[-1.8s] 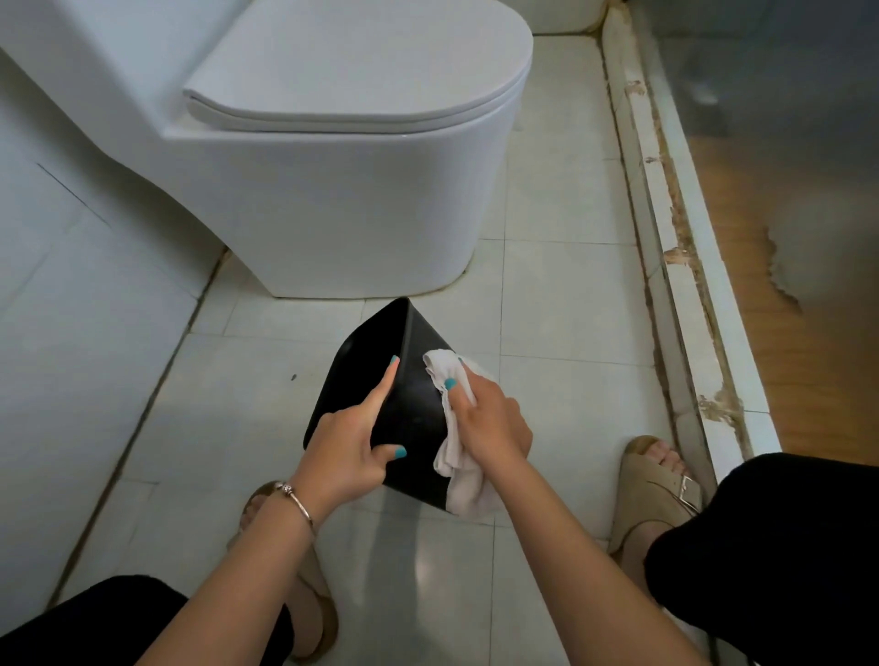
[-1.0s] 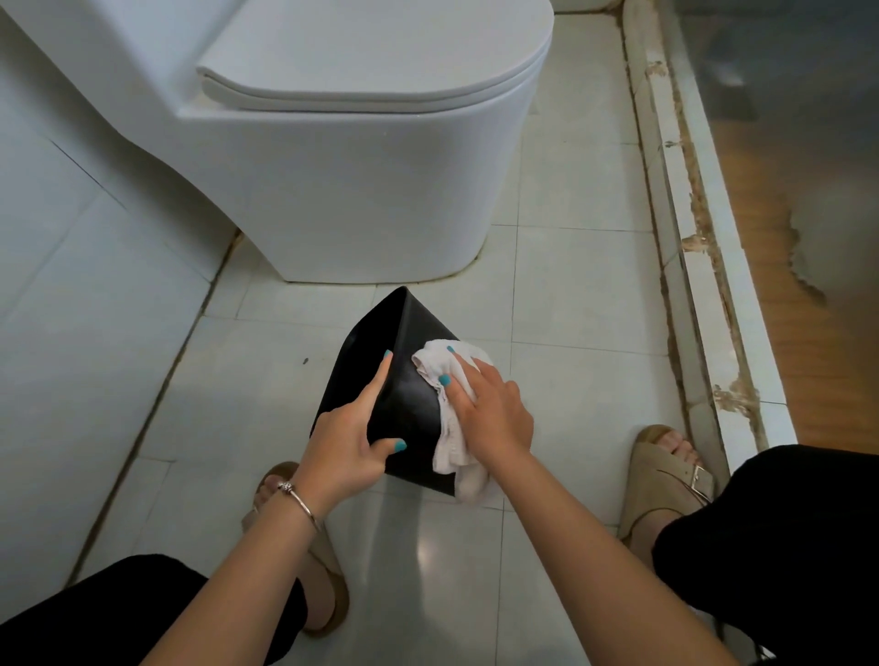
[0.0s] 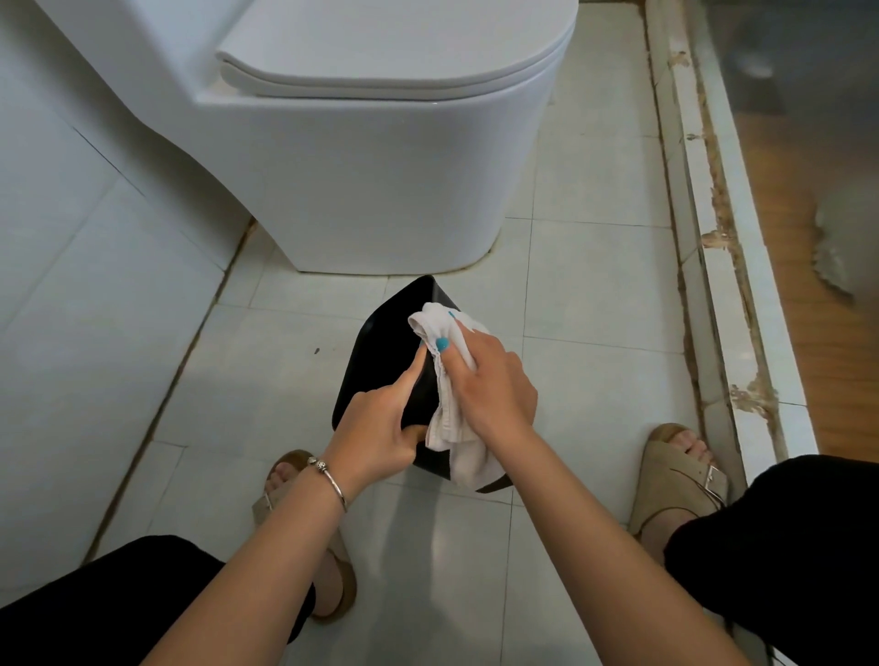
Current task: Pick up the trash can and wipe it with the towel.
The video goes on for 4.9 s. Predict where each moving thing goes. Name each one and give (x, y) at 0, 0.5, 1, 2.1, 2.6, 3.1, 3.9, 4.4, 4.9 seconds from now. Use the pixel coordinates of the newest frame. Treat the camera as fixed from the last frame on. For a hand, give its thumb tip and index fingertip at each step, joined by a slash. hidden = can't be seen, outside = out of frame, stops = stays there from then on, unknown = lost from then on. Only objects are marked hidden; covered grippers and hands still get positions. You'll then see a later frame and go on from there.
black plastic trash can: (429, 384) (428, 386) (425, 388) (428, 385) (423, 395) (426, 396) (431, 397) (433, 395) (431, 404)
white towel: (452, 391) (460, 338) (485, 370) (461, 384) (467, 396) (503, 411) (473, 473) (474, 484) (470, 484)
left hand: (418, 423)/(421, 332) (434, 430)/(414, 340) (414, 431)/(393, 344) (437, 443)/(456, 353) (422, 458)/(411, 367) (413, 453)/(406, 366) (395, 460)/(398, 367) (448, 414)/(431, 328) (458, 385)/(431, 307)
right hand: (451, 342)/(453, 322) (446, 291)/(445, 301) (477, 327)/(479, 330) (474, 325)/(465, 322) (471, 353)/(480, 336) (515, 370)/(518, 369) (477, 451)/(489, 416) (471, 460)/(489, 424) (465, 471)/(476, 435)

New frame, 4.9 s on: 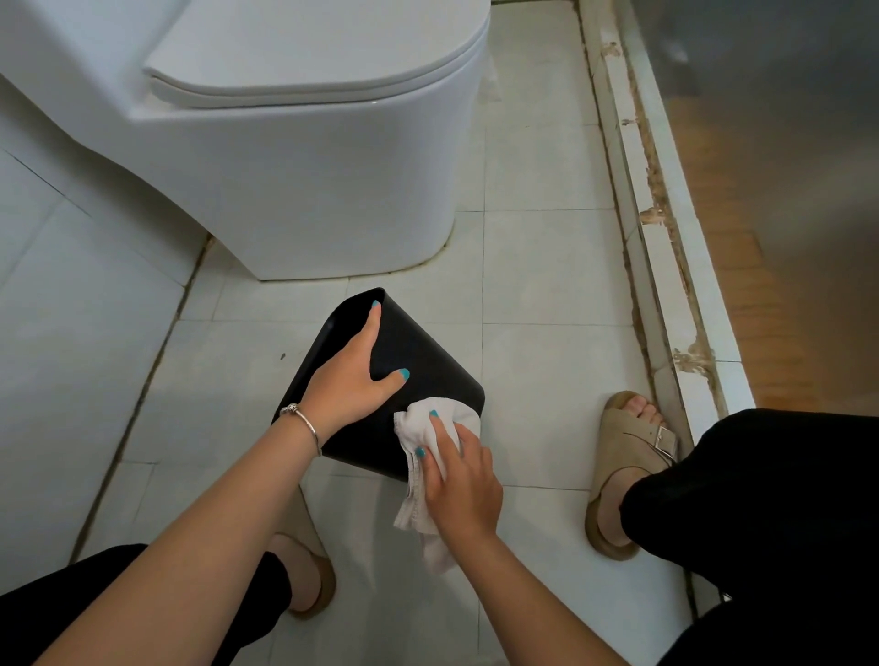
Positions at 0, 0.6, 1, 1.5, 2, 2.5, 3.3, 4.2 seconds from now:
black plastic trash can: (385, 390) (377, 387) (382, 385) (378, 394) (361, 416) (354, 428) (390, 403) (388, 394)
white towel: (430, 464) (434, 478) (431, 460) (442, 430) (443, 455) (437, 460) (494, 436) (493, 411)
left hand: (407, 369)/(374, 297) (393, 327)/(369, 280) (393, 320)/(375, 274) (433, 351)/(443, 292) (393, 398)/(406, 346) (390, 366)/(379, 316) (377, 369)/(356, 324) (401, 411)/(369, 314)
right hand: (424, 451)/(433, 417) (430, 466)/(437, 426) (434, 444)/(438, 406) (445, 413)/(449, 376) (438, 433)/(436, 395) (429, 460)/(416, 422) (502, 413)/(506, 376) (502, 365)/(518, 350)

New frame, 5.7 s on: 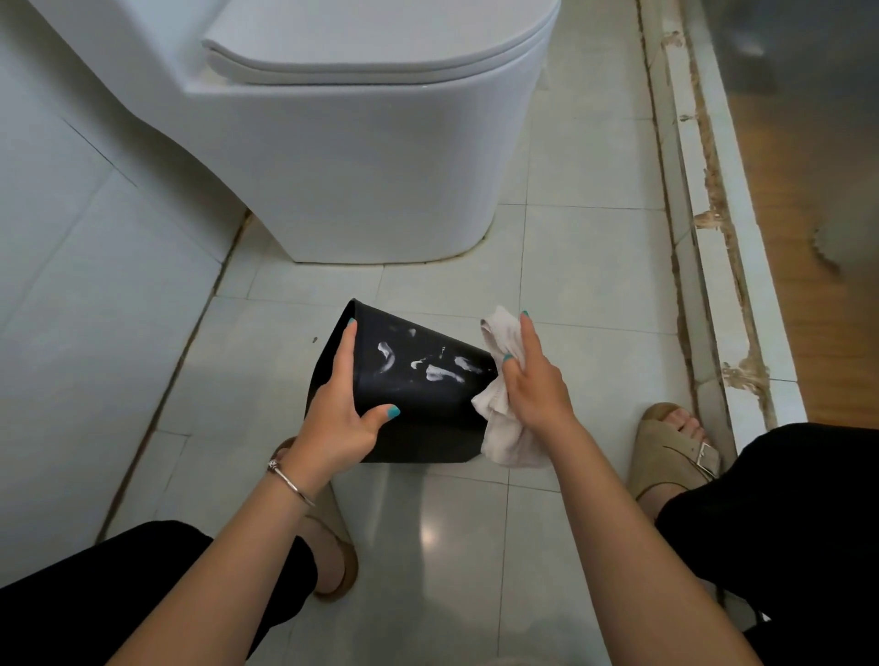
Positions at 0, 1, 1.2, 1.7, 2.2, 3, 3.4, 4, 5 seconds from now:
white towel: (504, 391) (442, 381) (427, 381) (457, 358) (487, 399) (473, 404) (455, 396) (510, 412) (490, 400)
left hand: (394, 406)/(352, 320) (414, 416)/(373, 327) (425, 421)/(378, 328) (417, 420)/(378, 325) (411, 411)/(362, 320) (440, 412)/(405, 320) (436, 409)/(400, 319) (418, 393)/(379, 308) (408, 413)/(368, 324)
right hand: (511, 358)/(524, 313) (454, 348)/(458, 303) (437, 347)/(434, 302) (467, 335)/(457, 294) (487, 361)/(508, 314) (464, 356)/(460, 322) (434, 357)/(435, 317) (505, 365)/(495, 338) (481, 352)/(464, 330)

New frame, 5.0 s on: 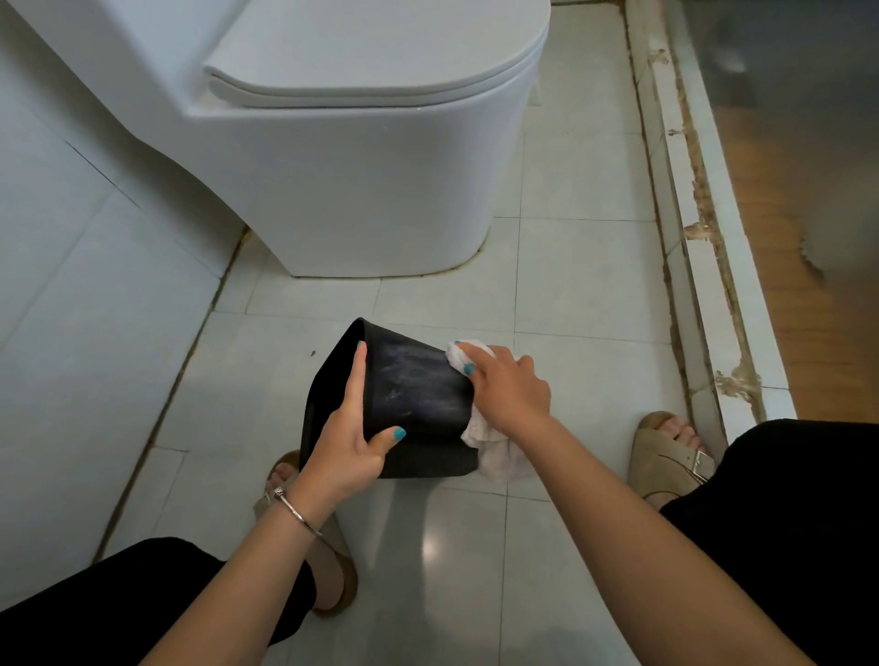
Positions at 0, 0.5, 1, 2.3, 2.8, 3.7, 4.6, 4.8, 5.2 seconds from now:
white towel: (486, 412) (448, 396) (489, 413) (482, 423) (458, 425) (518, 432) (485, 401) (534, 415) (468, 403)
left hand: (405, 427)/(365, 340) (432, 434)/(398, 342) (426, 426)/(390, 332) (395, 406)/(349, 330) (405, 409)/(357, 330) (410, 403)/(374, 316) (388, 403)/(334, 323) (395, 399)/(342, 321) (409, 411)/(362, 325)
right hand: (477, 365)/(460, 343) (431, 336)/(411, 311) (478, 360)/(466, 339) (474, 390)/(457, 362) (449, 385)/(435, 355) (522, 418)/(506, 373) (479, 437)/(446, 385) (527, 435)/(499, 384) (460, 404)/(435, 363)

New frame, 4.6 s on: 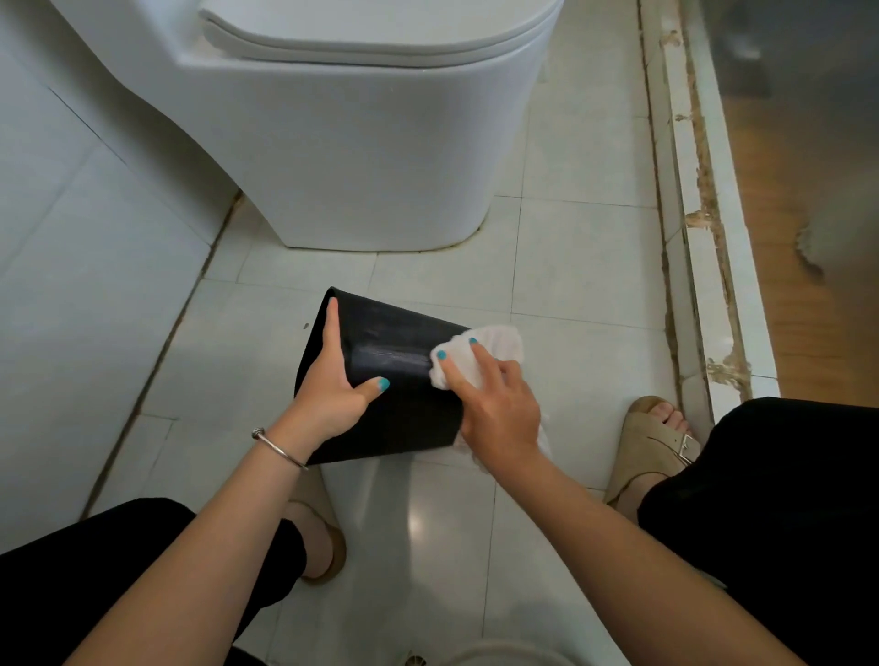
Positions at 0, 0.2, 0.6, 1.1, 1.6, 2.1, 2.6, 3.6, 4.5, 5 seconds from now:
black plastic trash can: (387, 378) (392, 375) (393, 374) (395, 369) (401, 370) (403, 368) stops
white towel: (482, 378) (529, 393) (465, 379) (466, 390) (497, 401) (452, 368) (481, 373) (438, 341) (447, 338) (489, 360)
left hand: (385, 375)/(333, 292) (393, 371)/(341, 289) (407, 384)/(362, 294) (413, 379)/(375, 287) (420, 383)/(385, 289) (421, 390)/(394, 290) (437, 395)/(427, 290) (437, 401)/(423, 298) (422, 397)/(389, 304) (413, 393)/(394, 298)
right hand: (474, 413)/(443, 360) (521, 413)/(496, 362) (457, 379)/(434, 337) (448, 372)/(467, 326) (494, 360)/(510, 345) (435, 318)/(444, 291) (476, 313)/(482, 309) (429, 286)/(450, 278) (446, 319)/(443, 287) (491, 337)/(491, 314)

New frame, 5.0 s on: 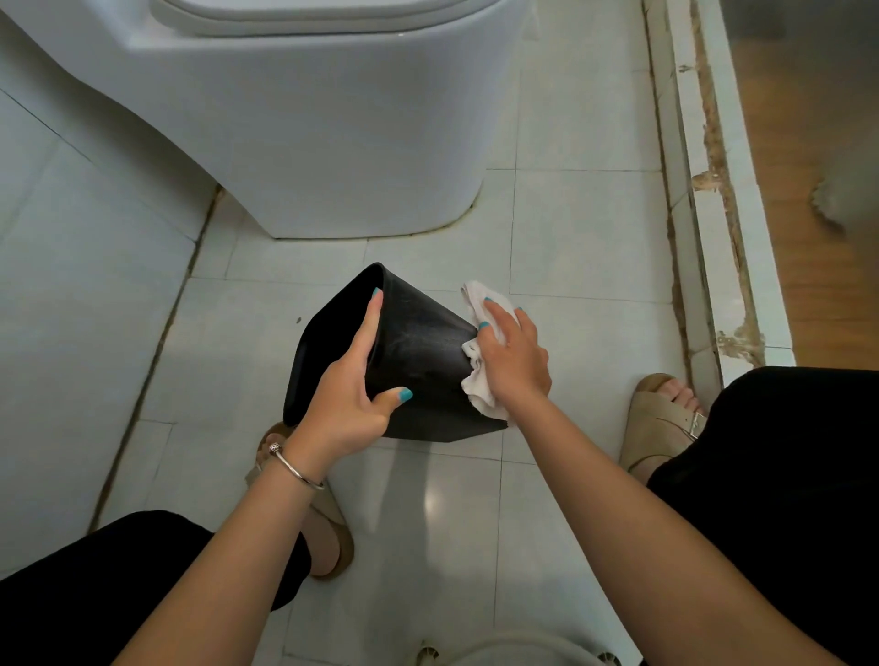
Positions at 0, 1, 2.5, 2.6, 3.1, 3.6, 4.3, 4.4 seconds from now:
white towel: (486, 349) (399, 309) (457, 328) (484, 342) (442, 322) (391, 321) (491, 345) (489, 343)
left hand: (405, 391)/(378, 293) (400, 392)/(371, 296) (399, 404)/(366, 307) (398, 404)/(369, 305) (397, 394)/(366, 295) (398, 410)/(352, 312) (376, 406)/(337, 315) (377, 406)/(338, 314)
right hand: (487, 326)/(485, 301) (384, 297)/(386, 262) (462, 310)/(455, 289) (491, 322)/(484, 304) (441, 312)/(435, 285) (363, 339)/(367, 294) (492, 327)/(483, 313) (486, 329)/(477, 314)

